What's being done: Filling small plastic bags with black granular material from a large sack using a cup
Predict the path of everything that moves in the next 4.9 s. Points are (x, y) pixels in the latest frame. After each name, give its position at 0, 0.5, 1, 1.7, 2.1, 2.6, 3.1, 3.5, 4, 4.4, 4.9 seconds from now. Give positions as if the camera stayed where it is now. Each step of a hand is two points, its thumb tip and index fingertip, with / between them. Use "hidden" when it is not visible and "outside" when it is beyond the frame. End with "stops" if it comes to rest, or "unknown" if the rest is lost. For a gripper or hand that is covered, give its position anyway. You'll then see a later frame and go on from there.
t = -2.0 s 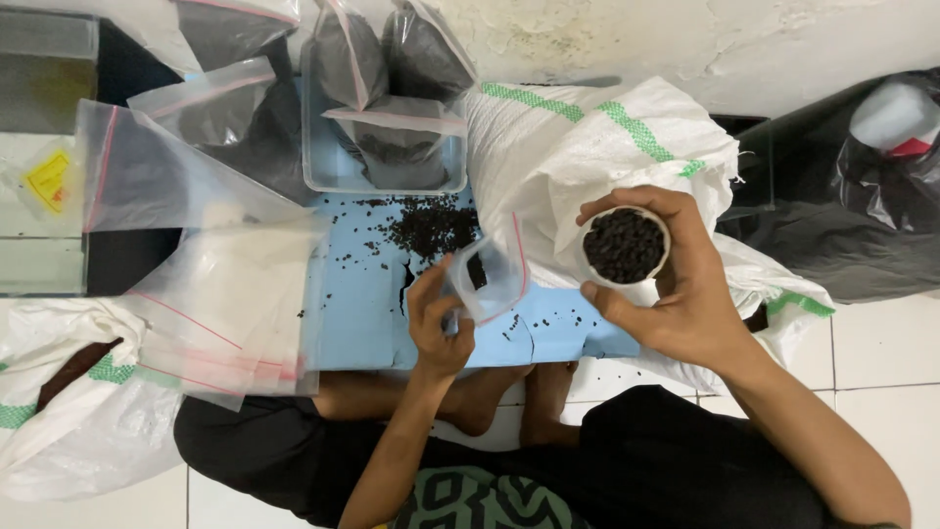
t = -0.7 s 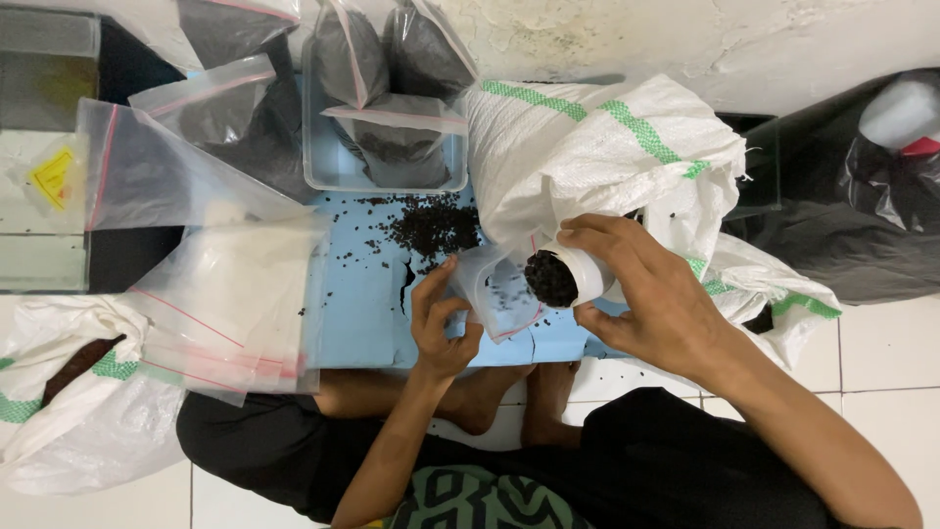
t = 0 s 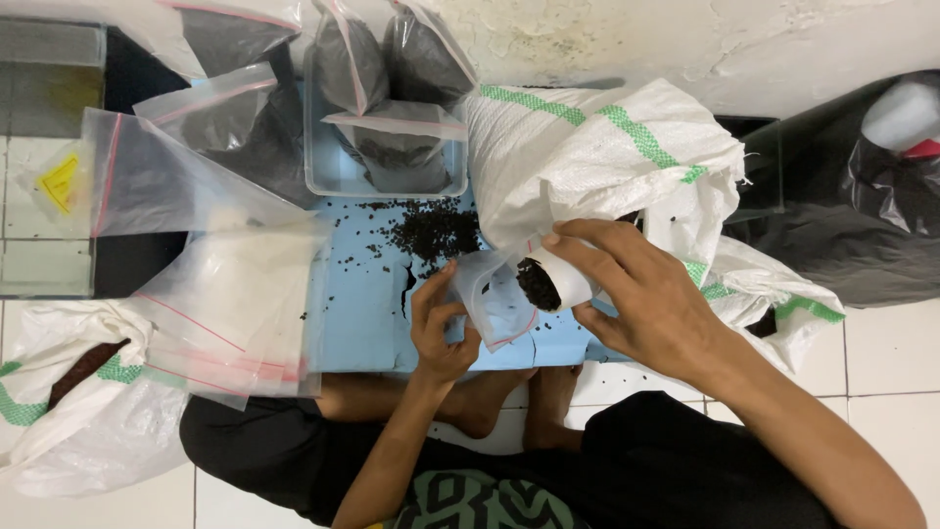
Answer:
right hand: (577, 296)/(551, 243) (578, 291)/(543, 249) (574, 288)/(542, 249) (555, 311)/(533, 268) (563, 316)/(544, 263) (575, 302)/(546, 250) (579, 305)/(543, 267) (576, 310)/(546, 269) (578, 304)/(548, 265) (570, 313)/(540, 274) (566, 321)/(547, 268)

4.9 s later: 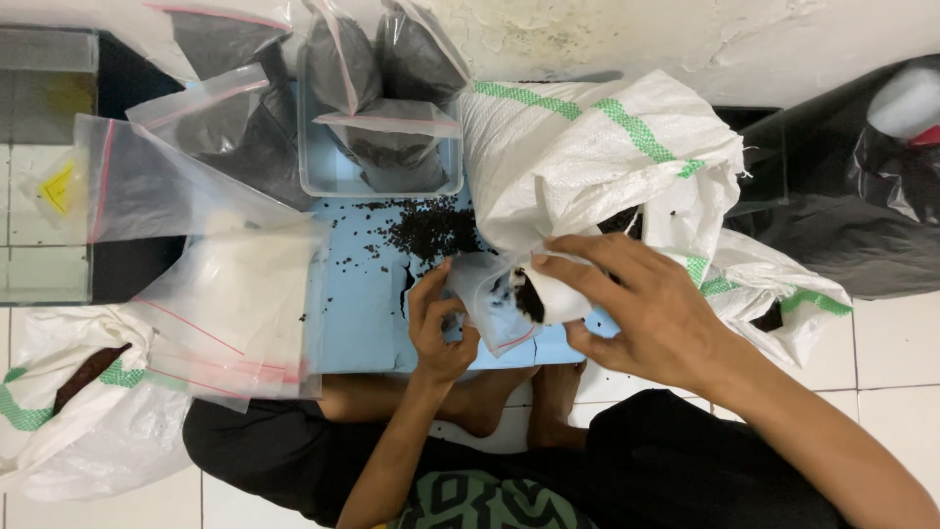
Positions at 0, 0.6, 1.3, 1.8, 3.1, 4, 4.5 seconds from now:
white plastic cup: (555, 288) (559, 288) (560, 289) (582, 276) hidden (674, 218) (574, 252)
small clear zip bag with red seal: (489, 303) (490, 303) (491, 302) (491, 293) (476, 271) (480, 278) (481, 295)
left hand: (463, 309)/(465, 307) (460, 310)/(465, 308) (464, 307)/(466, 307) (509, 323)/(494, 316) (499, 312)/(487, 293) (489, 305)/(450, 248) (478, 311)/(445, 258)
right hand: (560, 315)/(540, 261) (570, 309)/(535, 270) (562, 313)/(529, 271) (586, 320)/(565, 237) (587, 211)/(584, 209) (699, 287)/(650, 171) (558, 289)/(588, 181)

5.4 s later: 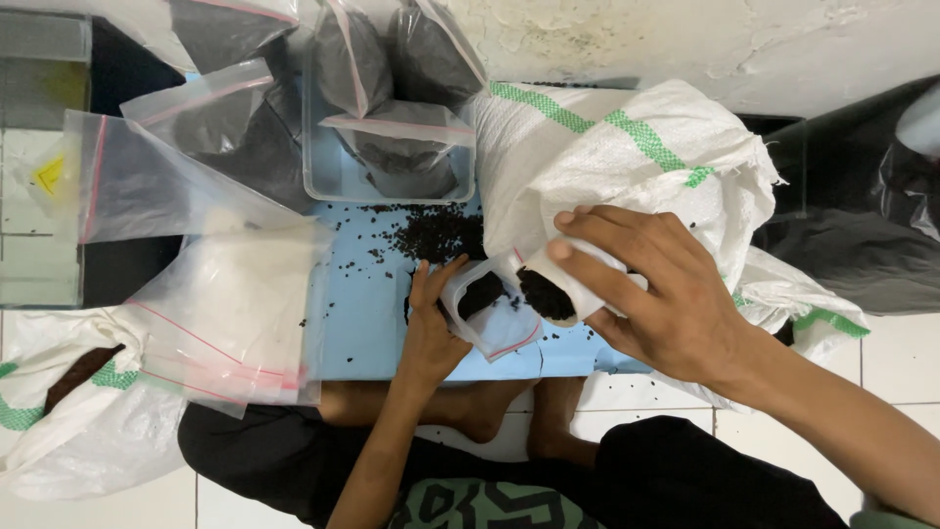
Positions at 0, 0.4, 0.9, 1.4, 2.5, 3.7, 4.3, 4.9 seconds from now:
left hand: (490, 313)/(427, 266) (490, 320)/(459, 263) (490, 317)/(454, 263) (489, 319)/(457, 264) (487, 317)/(445, 259) (490, 319)/(432, 257) stops
right hand: (575, 303)/(558, 251) (574, 292)/(573, 233) (574, 299)/(577, 248) (585, 293)/(557, 256) (582, 273)/(552, 261) (589, 276)/(550, 263) (595, 271)/(553, 266) (606, 260)/(550, 256)

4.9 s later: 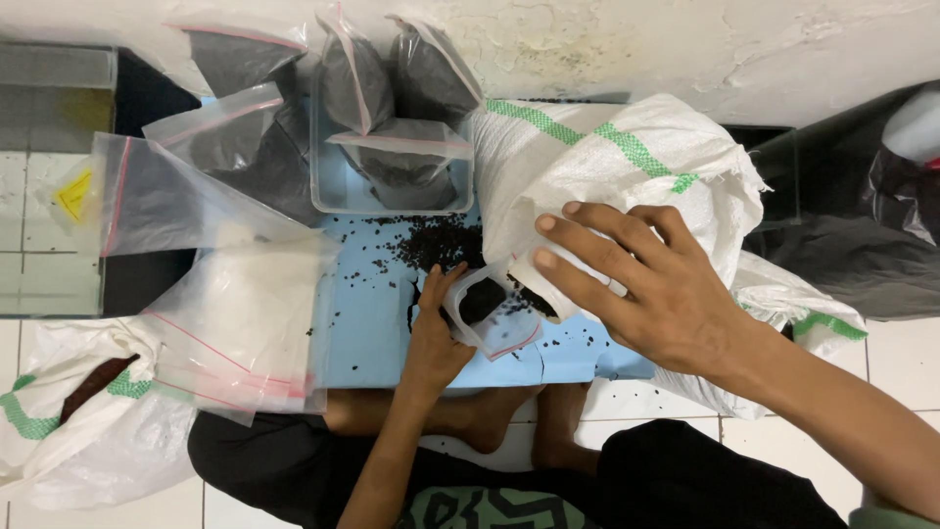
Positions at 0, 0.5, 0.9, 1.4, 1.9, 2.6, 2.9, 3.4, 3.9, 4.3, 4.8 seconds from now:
white plastic cup: (561, 273) (564, 274) (563, 275) (560, 278) (558, 278) (555, 280) (560, 283) (562, 282) (592, 280) (585, 266) (568, 259)
small clear zip bag with red seal: (492, 310) (493, 310) (491, 310) (492, 310) (491, 310) (492, 310) (492, 312) (489, 310) (480, 288) (488, 308) (493, 299)
left hand: (492, 327)/(435, 265) (493, 327)/(439, 265) (491, 326)/(436, 264) (491, 326)/(438, 266) (492, 325)/(437, 265) (493, 326)/(434, 265) (484, 338)/(444, 289) (478, 320)/(428, 275) (487, 318)/(431, 268) (480, 300)/(451, 278) (504, 314)/(413, 281)
right hand: (593, 260)/(540, 257) (580, 270)/(547, 270) (576, 267)/(533, 261) (578, 272)/(546, 270) (565, 281)/(537, 275) (567, 274)/(530, 266) (578, 281)/(541, 263) (571, 301)/(555, 258) (605, 324)/(599, 242) (578, 296)/(595, 228) (588, 264)/(568, 238)

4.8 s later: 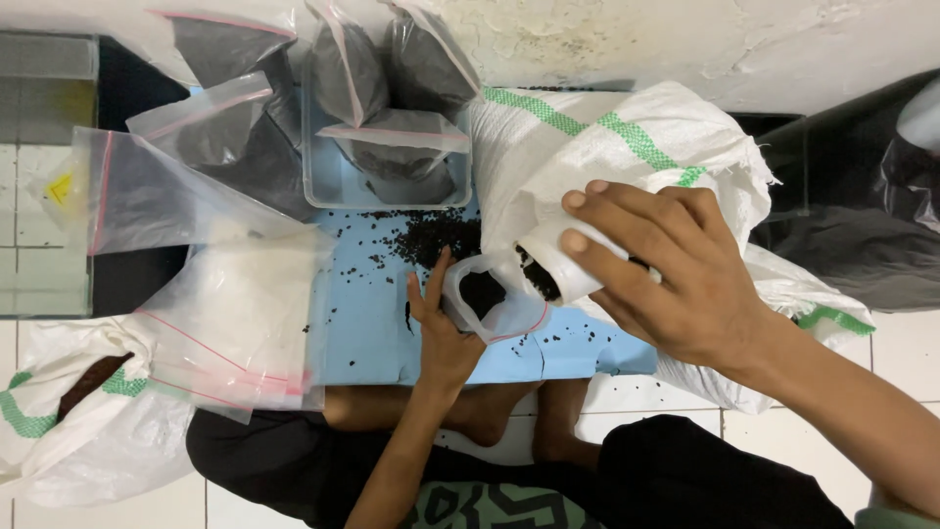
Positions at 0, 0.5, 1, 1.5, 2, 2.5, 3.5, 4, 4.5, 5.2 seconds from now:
white plastic cup: (570, 260) (569, 265) (565, 263) (564, 262) (570, 261) (573, 262) (576, 269) (547, 278) (549, 291) (600, 298)
flat empty zip bag with red seal: (167, 197) (167, 197) (167, 197) (167, 197) (167, 197) (167, 197) (167, 197) (167, 197) (221, 303) (238, 301)
left hand: (503, 311)/(409, 278) (501, 312)/(414, 274) (499, 311)/(412, 272) (501, 310)/(411, 279) (501, 309)/(412, 275) (500, 310)/(412, 276) (502, 311)/(416, 275) (424, 339)/(378, 291) (162, 263)/(164, 266) (331, 312)/(274, 275)
right hand: (591, 265)/(570, 238) (584, 259)/(552, 252) (587, 264)/(566, 257) (579, 262)/(560, 248) (591, 259)/(576, 244) (594, 255)/(569, 241) (602, 260)/(576, 244) (563, 305)/(561, 232) (535, 341)/(550, 221) (587, 353)/(591, 253)

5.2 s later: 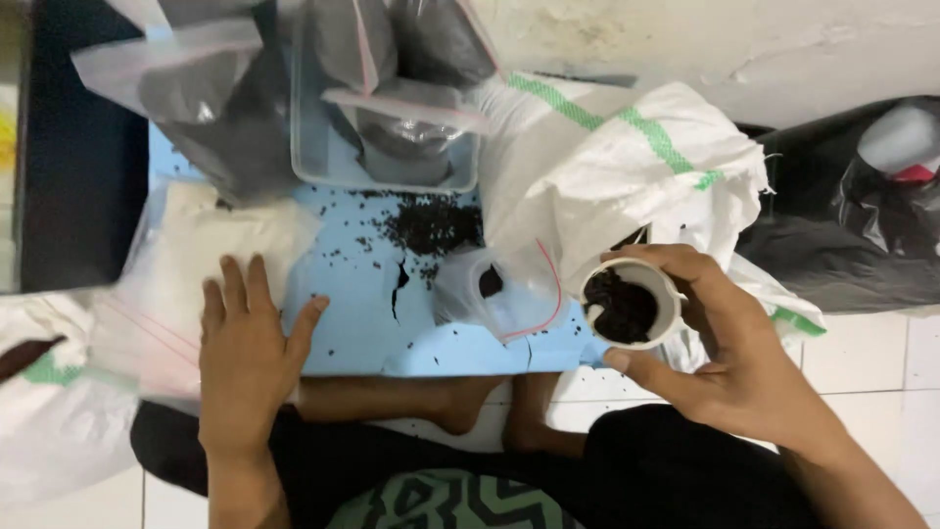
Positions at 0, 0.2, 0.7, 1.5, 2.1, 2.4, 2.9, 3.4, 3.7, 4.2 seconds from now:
white plastic cup: (632, 303) (619, 283) (638, 273) (610, 289) (604, 300) (624, 288) (618, 292) (629, 290) stops
left hand: (320, 302)/(254, 258) (476, 386)/(399, 246) (481, 318)/(451, 242) (482, 320)/(452, 241) stops
right hand: (613, 359)/(625, 256) (607, 329)/(621, 244) (637, 306)/(642, 243) (627, 296)/(613, 258) (593, 337)/(613, 245) (648, 290)/(628, 259) (634, 290)/(618, 265) (640, 291)/(634, 262) (635, 267)/(624, 260) (644, 272)/(633, 258)

